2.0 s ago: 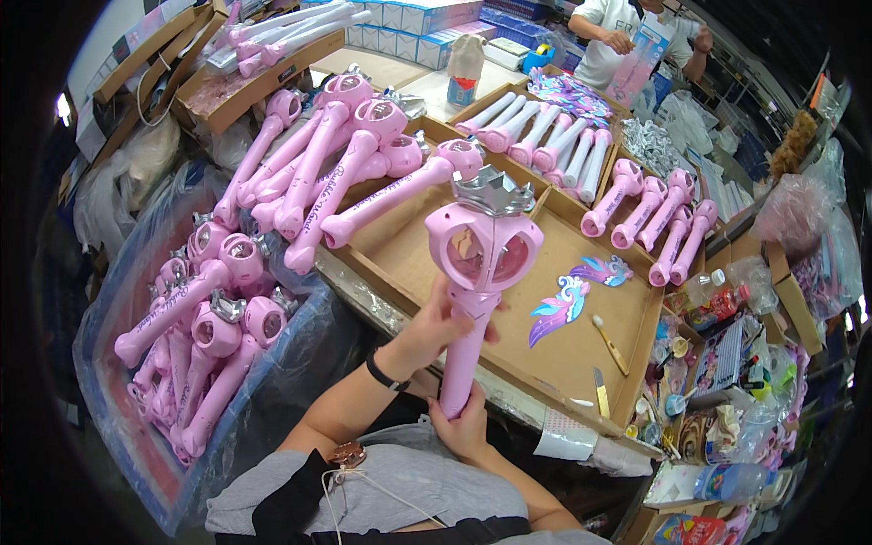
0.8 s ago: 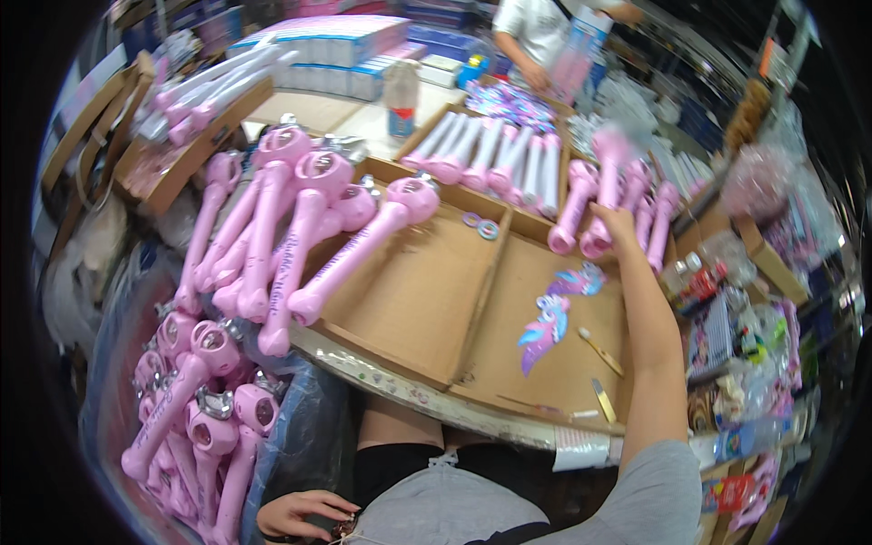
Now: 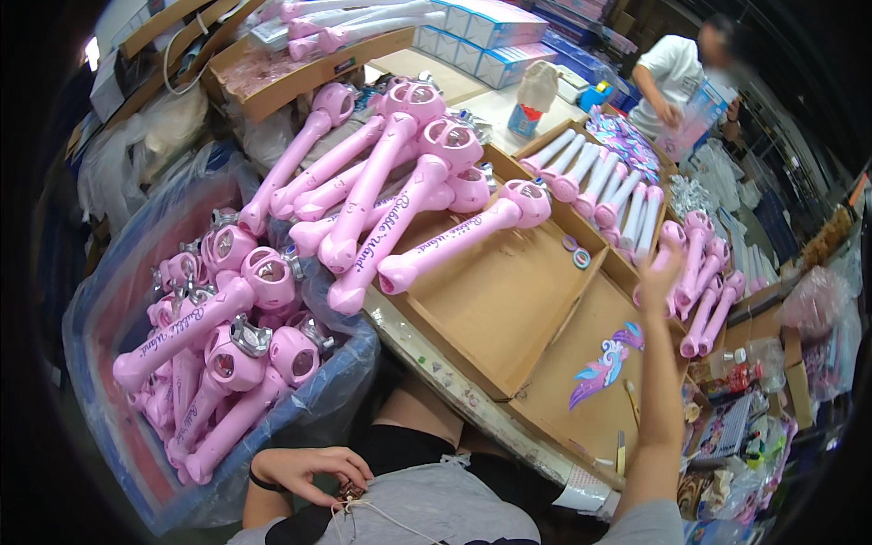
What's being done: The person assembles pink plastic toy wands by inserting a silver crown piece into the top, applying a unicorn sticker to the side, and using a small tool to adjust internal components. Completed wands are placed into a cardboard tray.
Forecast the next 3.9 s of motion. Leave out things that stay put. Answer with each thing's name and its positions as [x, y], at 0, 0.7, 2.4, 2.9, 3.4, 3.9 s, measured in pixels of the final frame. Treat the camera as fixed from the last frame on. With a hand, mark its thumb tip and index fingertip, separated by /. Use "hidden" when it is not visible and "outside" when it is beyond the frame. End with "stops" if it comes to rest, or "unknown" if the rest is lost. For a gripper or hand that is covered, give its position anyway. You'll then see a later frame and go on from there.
pink bubble wand with silver crown: [474, 232] [519, 303] [452, 295] stops
left hand: [339, 506]/[365, 489] [406, 395]/[416, 378] outside/[541, 541] outside outside/[544, 538] outside
right hand: [643, 253]/[664, 242] [477, 386]/[482, 354] outside [648, 536]/[664, 503] outside outside/[526, 535]

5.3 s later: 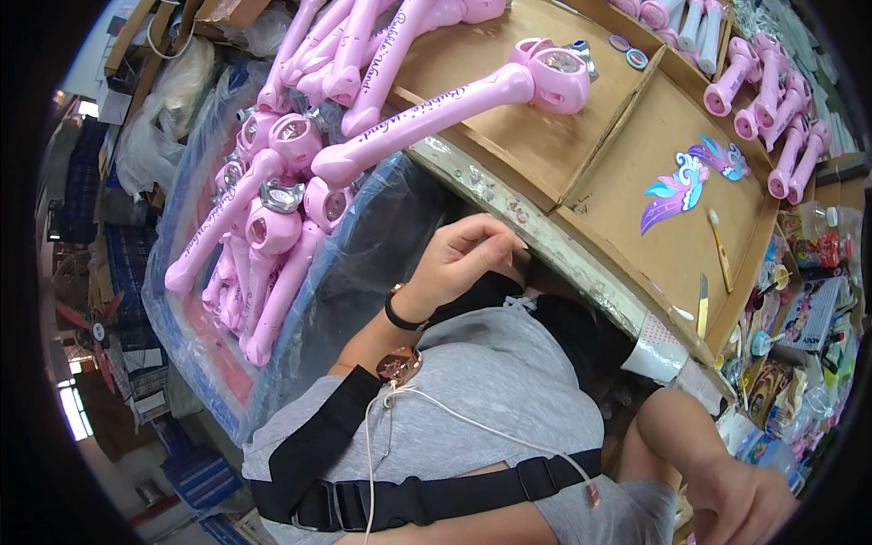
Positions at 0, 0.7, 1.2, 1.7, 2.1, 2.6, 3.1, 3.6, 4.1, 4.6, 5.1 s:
pink bubble wand with silver crown: [470, 101] [470, 101] [470, 101] [477, 98] [481, 107] [577, 212] [441, 162] [491, 187] [471, 198] stops
small screwdriver with red and clear handle: [636, 273] [636, 273] [636, 273] [636, 273] [636, 273] [636, 273] [637, 276] [664, 235] [505, 234] stops
left hand: [503, 242]/[516, 250] [507, 245]/[516, 249] [505, 246]/[512, 250] [437, 143]/[425, 117] [450, 149]/[444, 103] [505, 265]/[528, 183] [361, 126]/[468, 108] [434, 107]/[537, 128] [411, 122]/[506, 117] [406, 126]/[498, 110] [397, 128]/[489, 111]

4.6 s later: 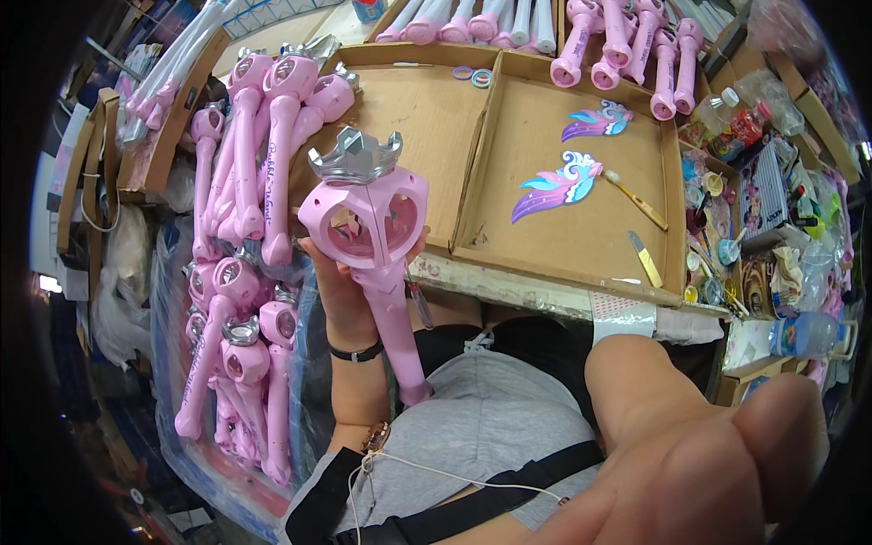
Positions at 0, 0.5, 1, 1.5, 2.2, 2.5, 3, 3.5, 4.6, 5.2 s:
pink bubble wand with silver crown: [380, 278] [377, 279] [371, 280] [369, 280] [368, 283] [360, 278] [365, 279] [376, 281] [394, 266] [400, 269]
small screwdriver with red and clear handle: [416, 296] [415, 298] [410, 298] [410, 298] [409, 299] [402, 298] [407, 300] [408, 299] hidden [471, 274]
left hand: [295, 247]/[365, 197] [290, 250]/[360, 201] [285, 254]/[353, 202] [287, 255]/[350, 205] [290, 253]/[349, 210] [279, 251]/[348, 203] [282, 256]/[340, 208] [286, 254]/[352, 205] [300, 234]/[377, 190] [328, 239]/[389, 210]

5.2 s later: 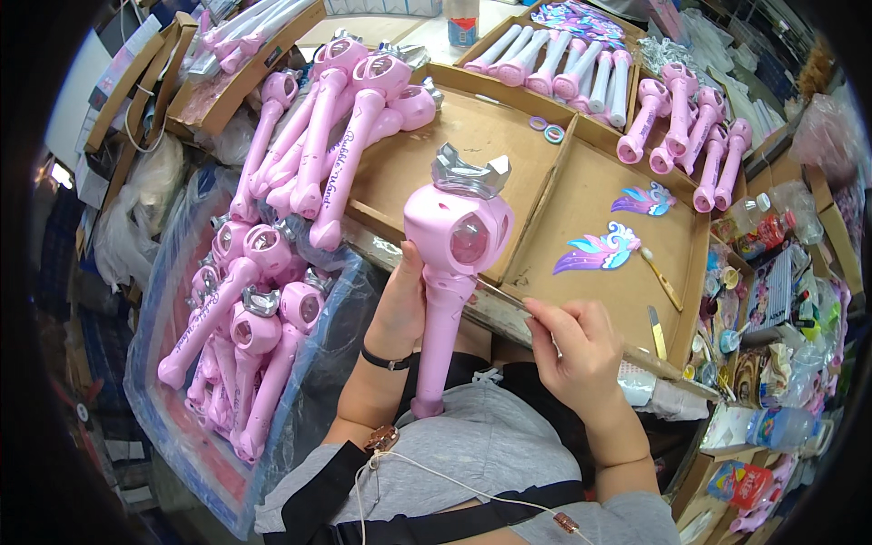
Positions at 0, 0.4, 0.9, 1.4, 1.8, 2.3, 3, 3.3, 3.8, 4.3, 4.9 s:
pink bubble wand with silver crown: [447, 289] [460, 292] [457, 290] [433, 288] [440, 289] [454, 307] [451, 294] [442, 284] [439, 293] [459, 312] [431, 303]
small screwdriver with red and clear handle: [526, 309] [545, 307] [547, 315] [523, 332] [535, 338] [544, 344] [530, 323] [514, 312] [516, 314] [535, 344] [590, 283]
small knife with yellow handle: [657, 332] [657, 332] [657, 332] [657, 332] [657, 332] [657, 332] [657, 332] [657, 332] [657, 332] [657, 332] [629, 332]
left hand: [401, 242]/[456, 232] [451, 276]/[448, 231] [442, 276]/[449, 235] [366, 248]/[434, 232] [389, 272]/[443, 241] [423, 307]/[442, 245] [420, 258]/[459, 253] [405, 237]/[454, 243] [403, 258]/[439, 252] [449, 328]/[434, 264] [411, 301]/[423, 265]
right hand: [537, 323]/[535, 305] [547, 305]/[541, 307] [545, 323]/[546, 317] [528, 344]/[544, 335] [533, 351]/[549, 343] [535, 349]/[552, 341] [529, 331]/[548, 327] [509, 323]/[531, 314] [518, 327]/[539, 320] [538, 345]/[534, 352] [621, 311]/[632, 304]

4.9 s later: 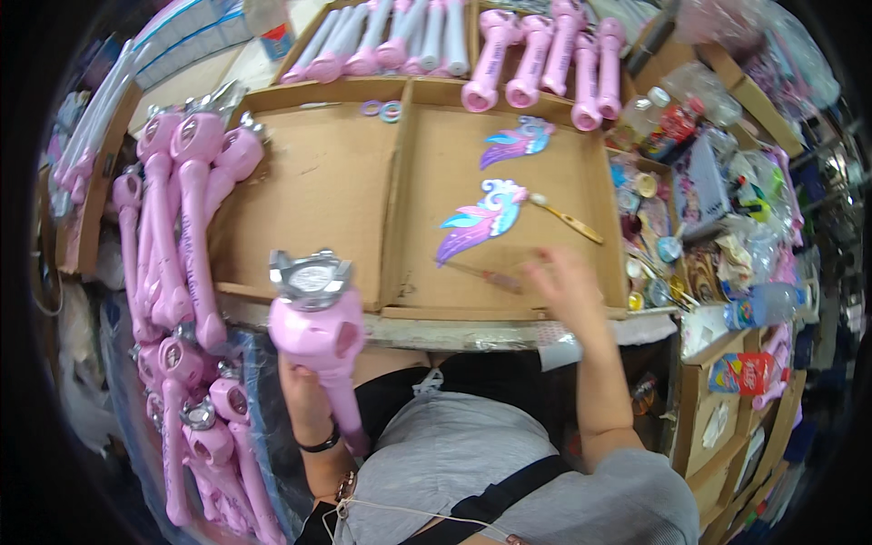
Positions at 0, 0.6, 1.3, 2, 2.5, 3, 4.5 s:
pink bubble wand with silver crown: [327, 357] [361, 349] [365, 351] [364, 350] [346, 350] [289, 328] [365, 325]
small screwdriver with red and clear handle: [486, 275] [486, 275] [486, 275] [486, 275] [486, 275] [473, 267] [454, 321]
small knife with yellow handle: [547, 300] [490, 329] [420, 336] [502, 299] [581, 280] stops
left hand: [302, 370]/[307, 316] [350, 375]/[329, 317] [362, 376]/[325, 316] [358, 377]/[326, 317] [346, 369]/[314, 316] [226, 324]/[269, 280] [397, 343]/[314, 273]
right hand: [531, 274]/[541, 260] [480, 330]/[480, 315] [409, 348]/[410, 336] [492, 300]/[499, 290] [386, 382]/[367, 327] [477, 287]/[482, 272] [455, 333]/[456, 322]

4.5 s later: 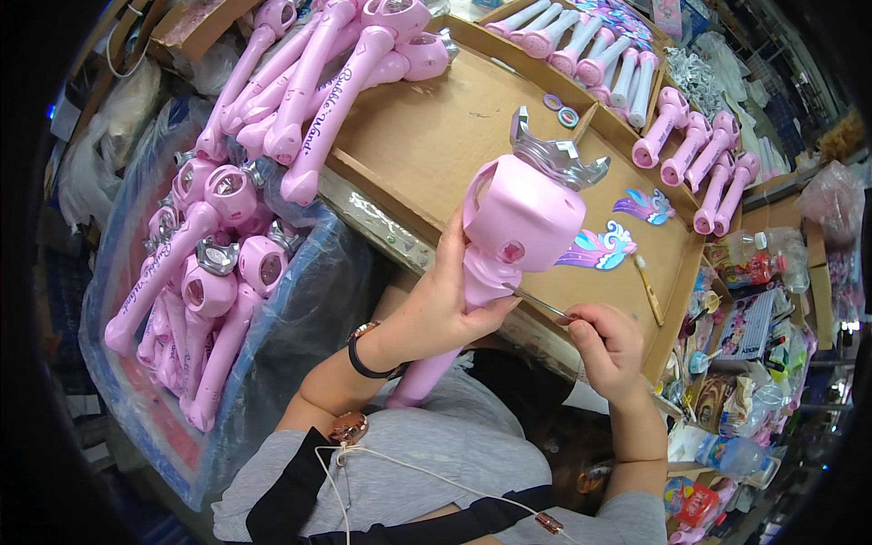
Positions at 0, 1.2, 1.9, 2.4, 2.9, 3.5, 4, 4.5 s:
pink bubble wand with silver crown: [490, 275] [501, 309] [398, 246] [420, 250] [440, 269] [434, 306] [423, 349] [437, 367]
small screwdriver with red and clear handle: [564, 316] [547, 372] [519, 325] [513, 313] [525, 318] [510, 345] hidden hidden
left hand: [507, 307]/[472, 201] [511, 338]/[513, 251] [340, 202]/[437, 242] [362, 208]/[451, 218] [431, 264]/[436, 226] [427, 370]/[419, 240] [421, 338]/[430, 287] [439, 300]/[471, 325]
right hand: [568, 325]/[568, 318] [552, 358]/[574, 397] [515, 340]/[540, 324] [514, 330]/[535, 315] [518, 329]/[536, 328] [498, 350]/[511, 354] [488, 373]/[493, 405] [484, 373]/[508, 408]

